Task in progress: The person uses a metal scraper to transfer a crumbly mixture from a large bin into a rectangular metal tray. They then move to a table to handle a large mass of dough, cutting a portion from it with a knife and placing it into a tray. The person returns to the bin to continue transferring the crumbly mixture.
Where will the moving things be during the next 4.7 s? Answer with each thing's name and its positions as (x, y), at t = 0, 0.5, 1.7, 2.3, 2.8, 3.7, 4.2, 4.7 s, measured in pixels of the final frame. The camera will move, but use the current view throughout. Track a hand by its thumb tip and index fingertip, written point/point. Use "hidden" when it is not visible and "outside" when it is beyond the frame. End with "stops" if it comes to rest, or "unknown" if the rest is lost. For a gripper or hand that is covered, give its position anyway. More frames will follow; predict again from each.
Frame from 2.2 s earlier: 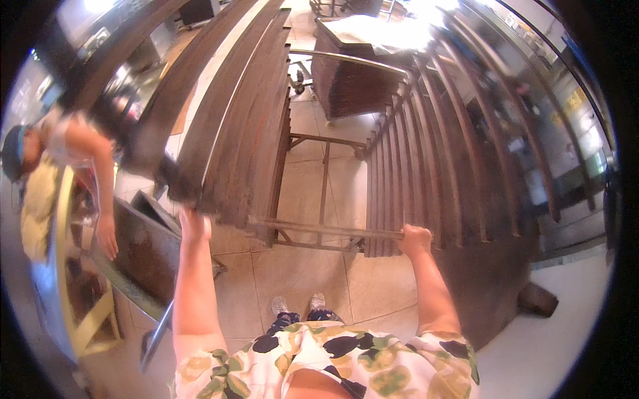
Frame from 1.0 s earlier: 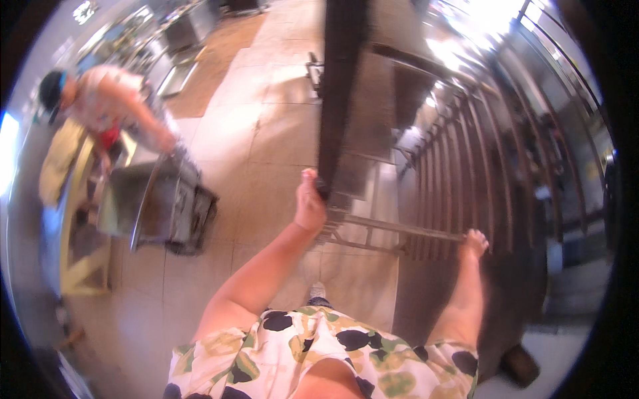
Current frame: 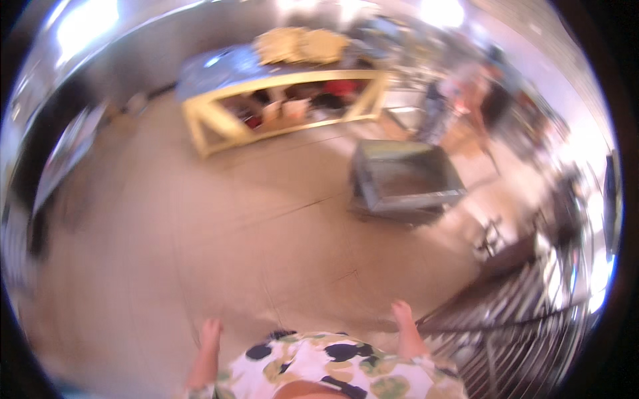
left hand: (223, 322)/(225, 324) (160, 258)/(163, 263) (90, 159)/(91, 162) (91, 130)/(91, 132) (113, 87)/(113, 89) (146, 54)/(147, 54) (168, 44)/(168, 45) (189, 36)/(189, 37)
right hand: (395, 309)/(395, 306) (299, 290)/(303, 291) (157, 139)/(161, 141) (130, 84)/(133, 85) (147, 60)/(149, 61) (176, 44)/(177, 45) (193, 45)/(192, 49) (195, 47)/(193, 51)

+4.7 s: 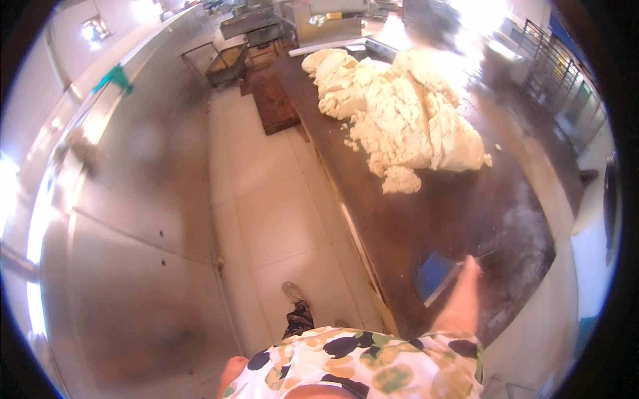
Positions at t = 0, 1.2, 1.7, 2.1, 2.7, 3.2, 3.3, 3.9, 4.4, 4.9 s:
large knife with metal handle: (481, 259) (403, 84) (403, 66) (421, 61) (420, 91) (404, 107) (393, 111) (376, 63) (373, 82) (362, 67)
left hand: (246, 362)/(247, 363) (282, 152)/(284, 154) (342, 65)/(348, 64) (412, 41)/(413, 44) (424, 79)/(419, 81) (410, 107)/(404, 105) (396, 115)/(388, 114) (390, 57)/(380, 59) (382, 80)/(376, 85) (363, 83)/(364, 75)
right hand: (468, 255)/(466, 260) (404, 73)/(408, 71) (383, 52)/(387, 58) (400, 71)/(405, 73) (406, 101)/(411, 102) (398, 112)/(399, 115) (390, 119)/(393, 122) (376, 78)/(380, 80) (373, 100)/(376, 102) (366, 94)/(372, 96)

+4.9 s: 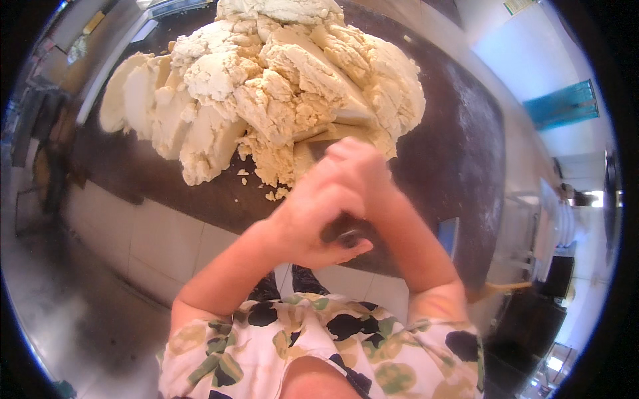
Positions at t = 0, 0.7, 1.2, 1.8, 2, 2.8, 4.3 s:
large knife with metal handle: (337, 195) (388, 143) (370, 173) (442, 225) (433, 228) stops
cut portion of dough: (334, 160) (340, 174) (329, 174) (347, 177) (339, 179) (333, 188) (250, 197)
left hand: (362, 233)/(357, 213) (357, 155)/(345, 131) (350, 152)/(341, 137) (359, 158)/(346, 135) (353, 154)/(344, 136) (349, 174)/(350, 158) (203, 193)/(224, 185)
right hand: (322, 182)/(339, 181) (383, 130)/(383, 140) (359, 160)/(362, 157) (431, 226)/(436, 221) (428, 237)/(428, 229) (379, 187)/(373, 178) (275, 165)/(268, 161)

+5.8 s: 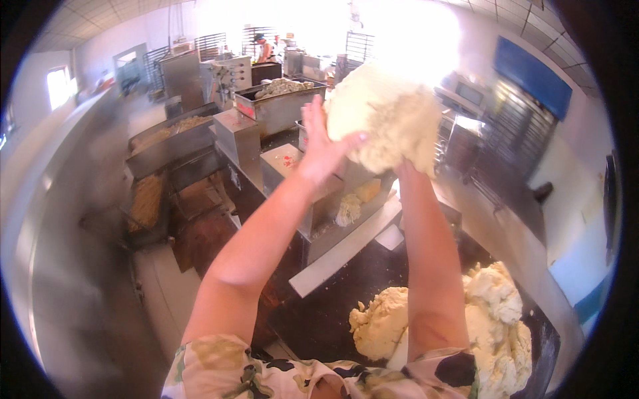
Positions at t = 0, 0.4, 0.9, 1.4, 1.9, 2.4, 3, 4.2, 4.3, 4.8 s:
cut portion of dough: (382, 118) (338, 126) (338, 126) (338, 126) (338, 126) (338, 126) hidden hidden hidden hidden
rectangular metal tray: hidden hidden hidden hidden hidden (240, 104) (240, 104) (227, 113) (219, 111) (144, 115)
left hand: (367, 135)/(317, 101) (253, 185)/(250, 173) (165, 227)/(166, 226) (176, 184)/(178, 182) (184, 150)/(186, 150) (184, 134)/(186, 133) (198, 121)/(200, 122) (214, 113)/(216, 111) (204, 113)/(206, 112) (133, 124)/(132, 126)
right hand: (410, 116)/(399, 114) (358, 129)/(370, 125) (340, 129)/(349, 121) (291, 114)/(300, 103) (283, 141)/(294, 135) (266, 135)/(267, 132) (249, 84)/(252, 83) (246, 82)/(251, 81) (243, 81)/(247, 81) (199, 84)/(202, 83)

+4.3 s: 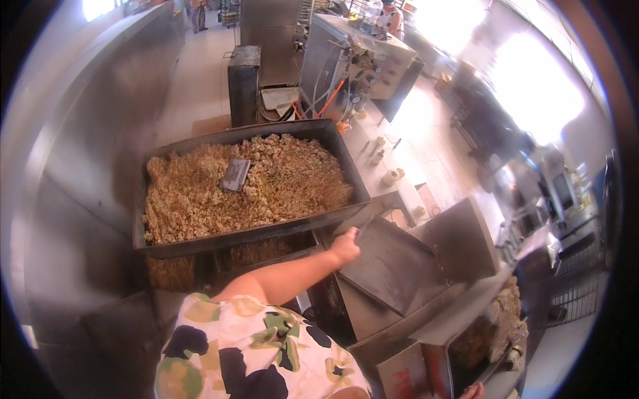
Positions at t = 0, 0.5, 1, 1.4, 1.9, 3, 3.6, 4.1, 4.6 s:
rectangular metal tray: (386, 264) (202, 175) (139, 217) (144, 220) (145, 220) (141, 241) (146, 249) stops
small metal scraper: (236, 175) (237, 175) (238, 175) (239, 179) (214, 154) (150, 153) (198, 183) (163, 170) (205, 186)
left hand: (354, 246)/(357, 234) (172, 196)/(169, 186) (119, 242)/(112, 237) (126, 243)/(117, 240) (127, 241)/(119, 241) (126, 263)/(117, 267) (129, 271)/(121, 277) stops
right hand: (476, 388)/(480, 382) (405, 266)/(408, 259) (239, 169)/(252, 167) (231, 171)/(244, 166) (207, 147)/(204, 138) (150, 144)/(145, 141) (185, 162)/(183, 166) (161, 159)/(158, 160) (197, 169)/(197, 171)

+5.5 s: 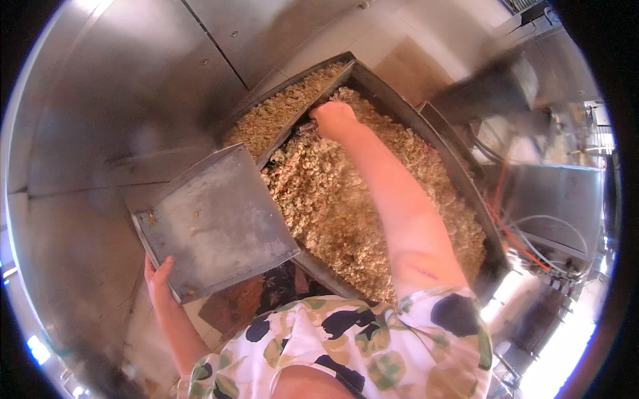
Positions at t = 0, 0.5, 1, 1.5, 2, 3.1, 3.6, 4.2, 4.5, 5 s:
rectangular metal tray: (216, 223) (213, 224) (200, 231) (199, 231) (205, 216) (229, 218) (215, 207) (232, 213) (234, 211) (209, 212)
small metal scraper: (308, 128) (363, 252) (305, 140) (281, 177) (377, 267) (353, 207) (401, 207) (380, 166) (417, 232) (310, 151)
left hand: (170, 259)/(159, 242) (167, 265)/(159, 249) (155, 271)/(150, 258) (158, 275)/(153, 263) (161, 256)/(155, 245) (175, 253)/(167, 240) (167, 244)/(160, 232) (179, 250)/(170, 235) (179, 245)/(173, 230) (162, 254)/(156, 240)
right hand: (328, 127)/(324, 126) (385, 248)/(380, 245) (325, 146)/(320, 141) (299, 172)/(296, 172) (390, 250)/(385, 248) (372, 202)/(373, 204) (412, 207)/(405, 206) (400, 170)/(399, 168) (428, 238)/(424, 233) (330, 160)/(327, 161)

